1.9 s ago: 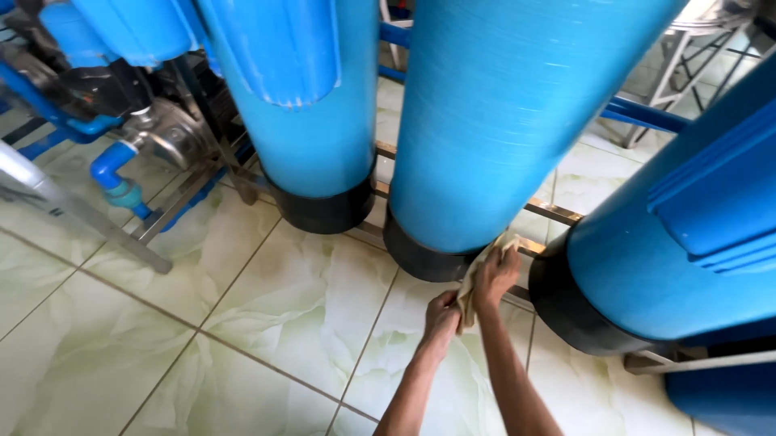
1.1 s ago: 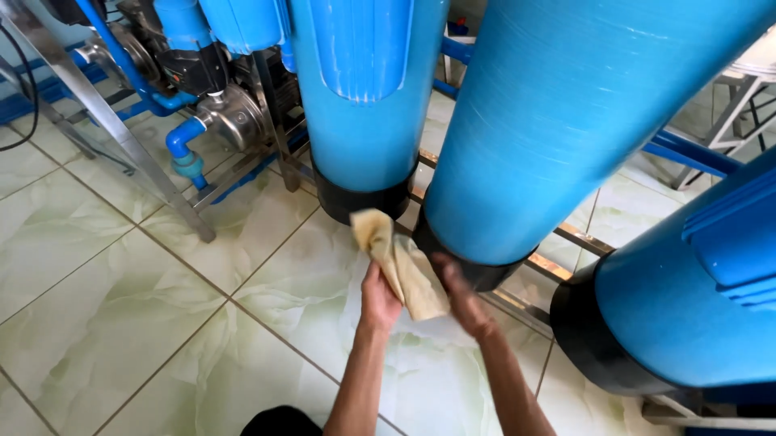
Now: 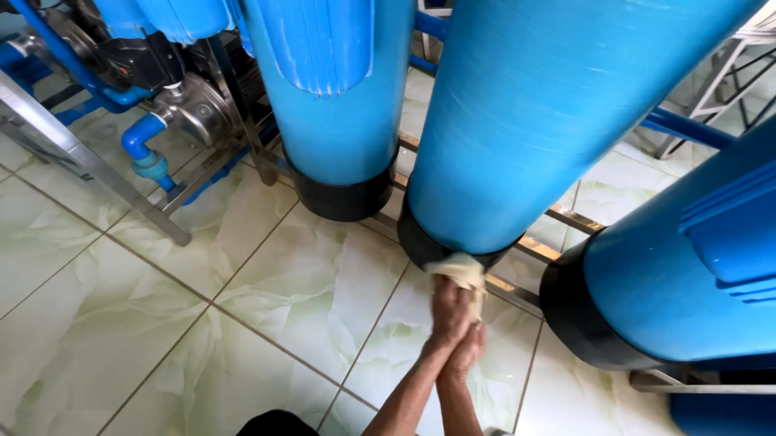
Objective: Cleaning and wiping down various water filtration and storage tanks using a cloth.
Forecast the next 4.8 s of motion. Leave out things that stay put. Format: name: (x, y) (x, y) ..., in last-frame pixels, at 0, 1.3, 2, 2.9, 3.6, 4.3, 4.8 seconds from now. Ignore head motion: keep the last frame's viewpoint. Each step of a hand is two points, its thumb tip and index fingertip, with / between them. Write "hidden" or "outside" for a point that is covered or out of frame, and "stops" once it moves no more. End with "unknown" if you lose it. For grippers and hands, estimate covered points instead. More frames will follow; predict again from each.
pale yellow cloth: (464, 279) (495, 280) (383, 205) (462, 242) (336, 321) outside outside
left hand: (462, 283)/(462, 270) (484, 273)/(483, 268) (384, 197)/(386, 192) (447, 246)/(442, 243) (328, 322)/(326, 318) outside outside
right hand: (470, 321)/(462, 308) (496, 307)/(493, 296) (405, 244)/(405, 230) (471, 253)/(474, 239) (357, 329)/(363, 325) outside outside

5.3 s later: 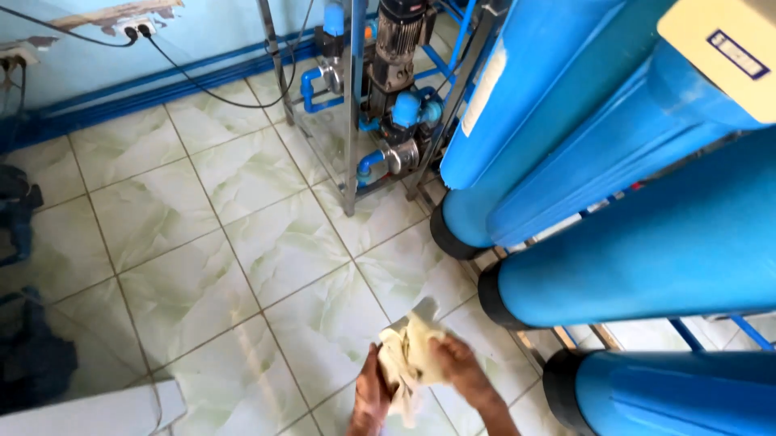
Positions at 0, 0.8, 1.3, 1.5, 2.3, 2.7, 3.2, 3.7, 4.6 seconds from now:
pale yellow cloth: (410, 357) (509, 417) outside outside outside outside outside outside outside
left hand: (373, 345)/(397, 338) (374, 385)/(390, 361) (477, 403)/(481, 393) outside/(531, 435) outside outside outside outside outside
right hand: (436, 344)/(429, 338) outside/(623, 403) outside outside outside outside outside outside outside

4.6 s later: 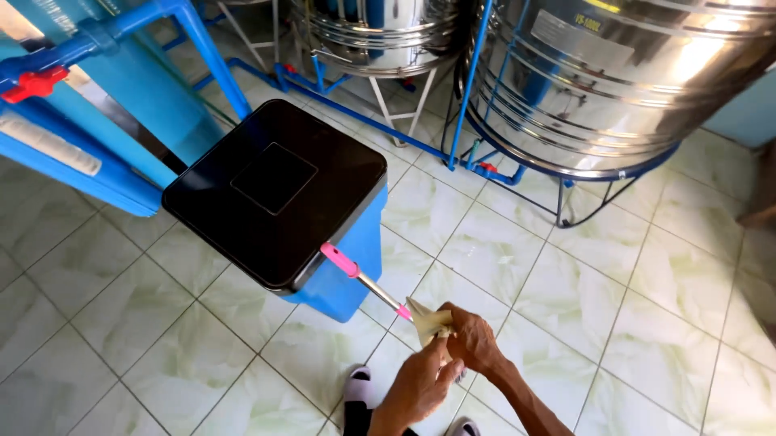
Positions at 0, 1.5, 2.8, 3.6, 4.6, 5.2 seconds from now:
pale yellow cloth: (432, 325) (485, 290) (355, 152) (249, 99) (240, 118) (404, 147)
left hand: (460, 363)/(446, 328) (487, 279)/(474, 275) (375, 155)/(344, 153) (336, 168)/(322, 165) (333, 175)/(317, 167) (403, 160)/(397, 153)
right hand: (442, 332)/(438, 321) (503, 290)/(475, 260) (358, 154)/(348, 152) (243, 103)/(246, 100) (248, 133)/(242, 128) (408, 162)/(411, 163)

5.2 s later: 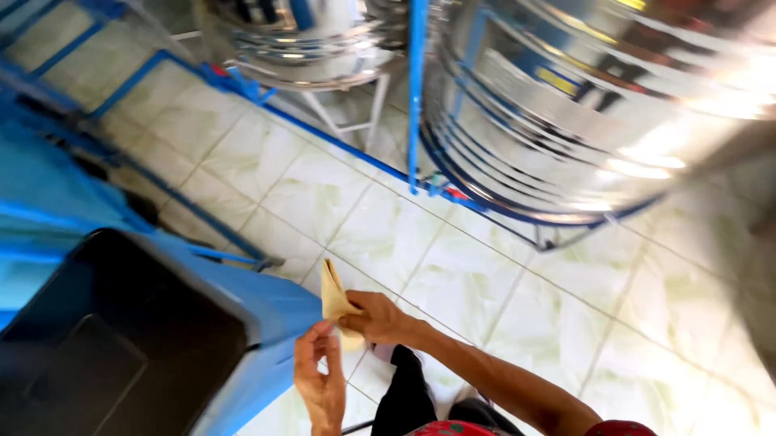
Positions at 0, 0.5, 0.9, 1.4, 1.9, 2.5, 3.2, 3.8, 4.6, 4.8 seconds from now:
pale yellow cloth: (338, 305) (562, 308) (593, 319) (724, 337) outside outside (743, 111) (624, 18) outside outside
left hand: (331, 340)/(324, 325) (553, 346)/(544, 315) (548, 285)/(557, 286) (643, 282)/(659, 284) (765, 356)/(764, 333) (768, 249)/(764, 252) (709, 128)/(697, 128) (623, 22)/(626, 30) (480, 1)/(480, 1) (463, 14)/(464, 9)
right hand: (344, 326)/(350, 316) (557, 334)/(540, 313) (641, 338)/(625, 319) outside outside/(773, 341) outside (774, 81)/(749, 88) (624, 5)/(615, 14) outside outside

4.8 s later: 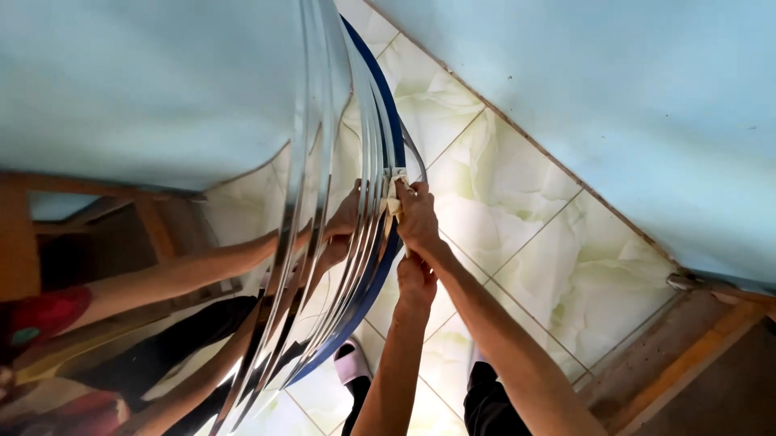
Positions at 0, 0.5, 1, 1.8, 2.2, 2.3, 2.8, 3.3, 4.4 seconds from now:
pale yellow cloth: (398, 203) (389, 247) (384, 251) (396, 243) (444, 259) (457, 279) (503, 350) (558, 379) (478, 366)
left hand: (416, 253)/(423, 246) (407, 281)/(412, 277) (411, 298)/(414, 293) (414, 298)/(417, 298) (432, 296)/(441, 295) (444, 311)/(451, 310) (477, 378)/(484, 379) (517, 394)/(524, 394) (456, 404)/(459, 405)
right hand: (401, 213)/(397, 182) (391, 237)/(392, 223) (394, 252)/(382, 233) (409, 256)/(400, 232) (451, 258)/(454, 238) (461, 280)/(470, 255) (508, 346)/(518, 331) (569, 383)/(606, 373) (486, 372)/(504, 361)

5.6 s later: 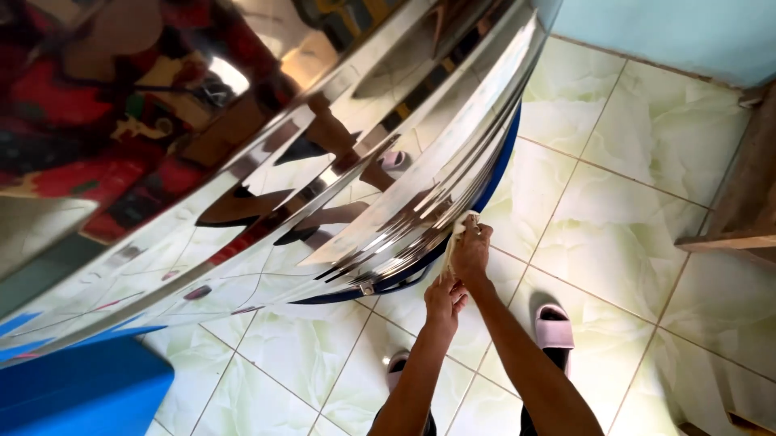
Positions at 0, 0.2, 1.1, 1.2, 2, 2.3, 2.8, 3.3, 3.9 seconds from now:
pale yellow cloth: (455, 245) (443, 249) (428, 308) (420, 325) (423, 327) (414, 313) (406, 314) (401, 304) (459, 332)
left hand: (449, 276)/(456, 275) (435, 286)/(440, 283) (432, 343)/(438, 336) (423, 362)/(429, 354) (403, 359)/(412, 355) (406, 354)/(414, 351) (393, 348)/(401, 344) (392, 353)/(398, 347) (478, 383)/(480, 374)
right hand: (460, 236)/(470, 217) (444, 243)/(453, 220) (434, 303)/(435, 278) (428, 323)/(424, 294) (432, 319)/(436, 297) (419, 317)/(428, 291) (412, 314)/(426, 286) (406, 317)/(413, 288) (468, 355)/(454, 324)

